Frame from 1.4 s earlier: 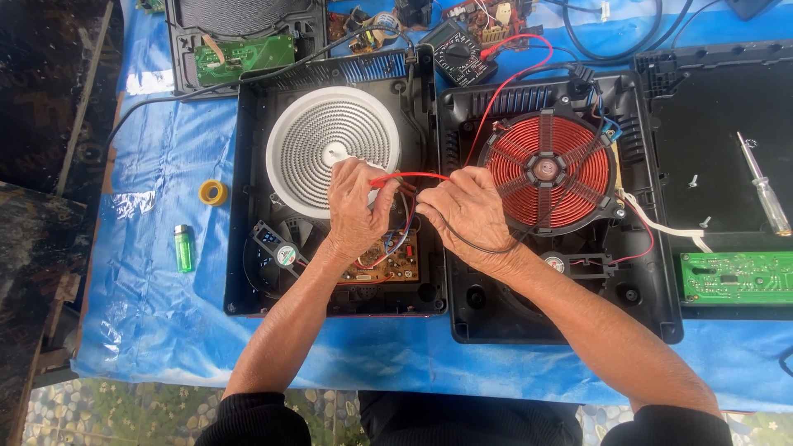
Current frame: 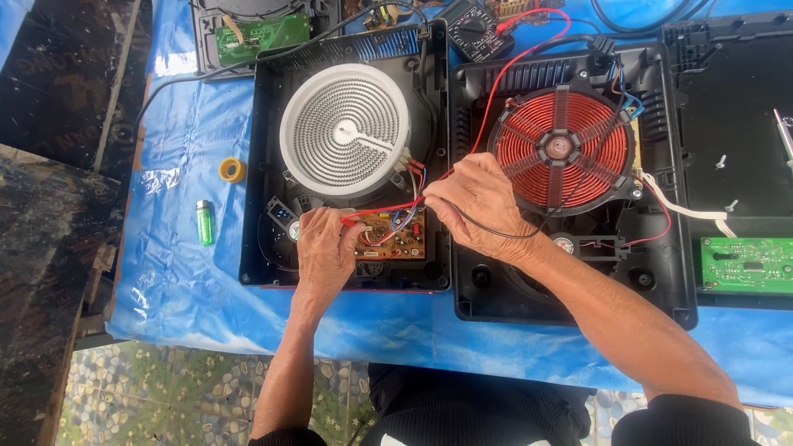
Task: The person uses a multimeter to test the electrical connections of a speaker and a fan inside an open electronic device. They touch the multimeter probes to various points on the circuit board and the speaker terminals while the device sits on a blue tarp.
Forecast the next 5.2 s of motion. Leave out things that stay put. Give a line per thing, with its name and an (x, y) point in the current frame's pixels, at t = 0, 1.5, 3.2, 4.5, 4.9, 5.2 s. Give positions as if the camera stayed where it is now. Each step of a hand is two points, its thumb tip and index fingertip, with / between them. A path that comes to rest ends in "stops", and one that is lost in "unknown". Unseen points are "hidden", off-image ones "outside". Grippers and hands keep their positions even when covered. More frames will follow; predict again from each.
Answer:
red multimeter probe: (347, 222) (337, 226) (374, 328) hidden hidden (274, 223)
black multimeter probe: (430, 193) (427, 194) (445, 190) (454, 171) (459, 159) (450, 159)
left hand: (364, 223)/(357, 223) (358, 226)/(351, 225) (394, 298)/(379, 291) unknown
right hand: (426, 197)/(429, 195) (426, 197)/(426, 198) (443, 194)/(442, 195) (451, 182)/(449, 179) (459, 165)/(454, 161) (455, 165)/(450, 161)

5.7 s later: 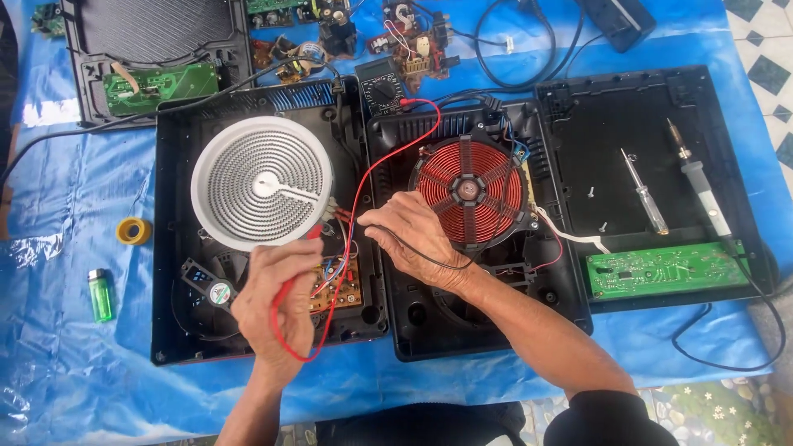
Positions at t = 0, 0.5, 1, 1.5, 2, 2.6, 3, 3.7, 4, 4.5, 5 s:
red multimeter probe: (310, 238) (312, 222) (73, 19) (312, 202) (325, 206) stops
black multimeter probe: (359, 222) (388, 188) (439, 150) (368, 206) (363, 221) (362, 219) (363, 217) (363, 219) stops
left hand: (317, 264)/(318, 260) (310, 228)/(295, 215) (82, 2)/(96, 12) (318, 197)/(319, 197) (335, 202)/(333, 201) (338, 201)/(331, 201) (335, 203)/(330, 205) stops
right hand: (368, 231)/(361, 224) (392, 201)/(389, 189) (462, 156)/(446, 148) (374, 211)/(366, 204) (369, 226)/(363, 222) (367, 225)/(363, 222) (370, 223)/(364, 221) (370, 224)/(365, 222) stops

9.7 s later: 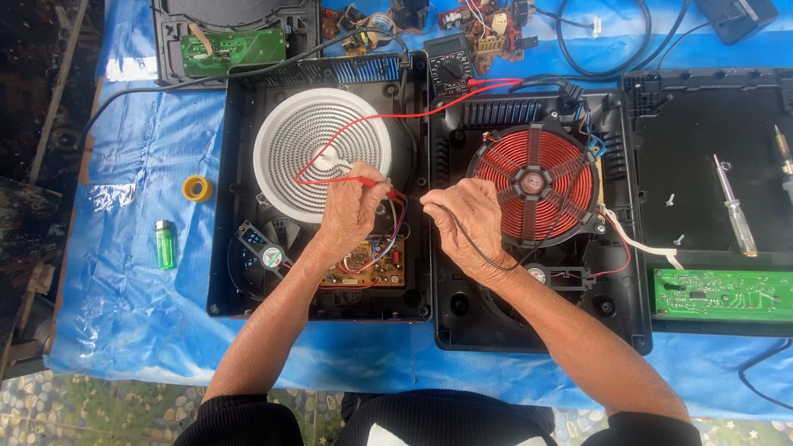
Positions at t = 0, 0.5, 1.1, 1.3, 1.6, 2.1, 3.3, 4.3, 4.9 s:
red multimeter probe: (378, 187) (375, 186) (376, 185) (376, 185) (377, 186) (377, 186) (375, 184) (394, 190) (394, 186)
left hand: (389, 183)/(384, 184) (384, 180)/(380, 183) (389, 183)/(386, 185) (388, 184)/(386, 186) (388, 184)/(386, 185) (386, 183)/(387, 183) (372, 176)/(381, 173) (388, 180)/(394, 168) (400, 179)/(399, 178)

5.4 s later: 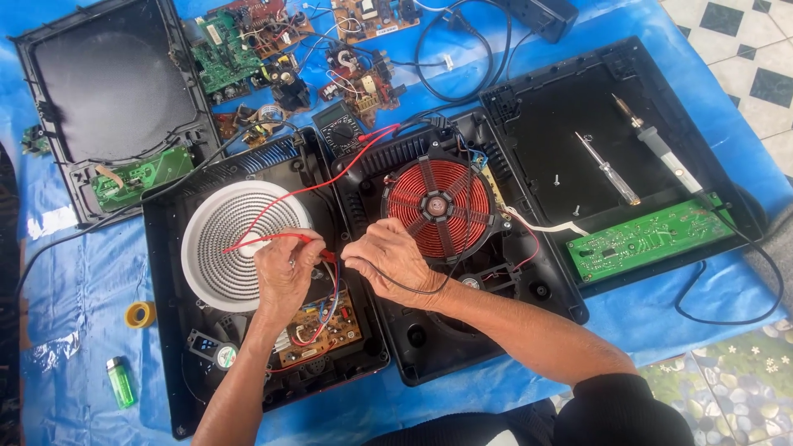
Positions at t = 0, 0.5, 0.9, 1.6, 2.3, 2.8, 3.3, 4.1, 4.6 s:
red multimeter probe: (315, 247) (312, 249) (310, 249) (315, 251) (259, 351) (296, 349) (338, 347) (371, 235) (366, 232)
black multimeter probe: (347, 255) (346, 253) (354, 228) (441, 155) (484, 127) (498, 131) (500, 128) (495, 138) (493, 140)
left hand: (321, 240)/(318, 241) (319, 241)/(317, 246) (313, 238)/(312, 247) (312, 241)/(310, 247) (228, 322)/(247, 328) unknown
right hand: (346, 260)/(344, 258) (346, 258)/(344, 255) (362, 231)/(359, 233) (435, 159)/(435, 157) (523, 116)/(502, 120) (532, 119)/(510, 123) (535, 117)/(513, 122) (492, 139)/(495, 144) (488, 139)/(492, 146)

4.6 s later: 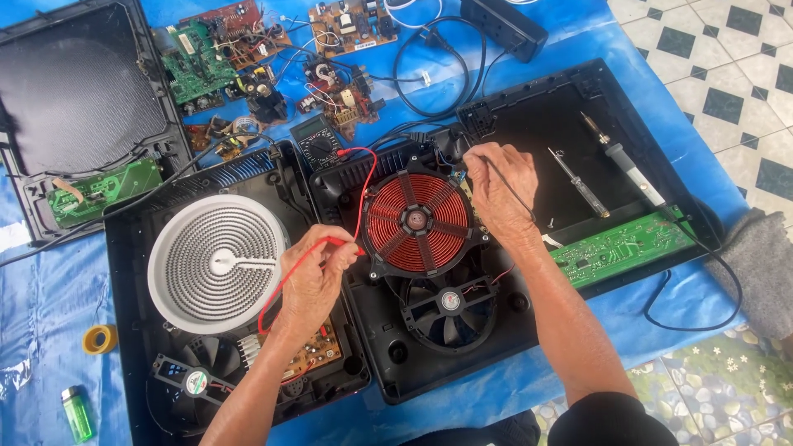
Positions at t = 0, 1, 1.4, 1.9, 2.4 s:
red multimeter probe: (347, 247) (332, 236) (341, 242) (332, 235) (333, 199)
left hand: (354, 242)/(353, 242) (332, 233)/(334, 229) (341, 238)/(345, 237) (339, 234)/(340, 231) (333, 197)/(342, 196)
right hand: (466, 154)/(470, 160) (470, 153)/(473, 158) (467, 153)/(471, 158) (469, 154)/(474, 159) (482, 151)/(480, 156)

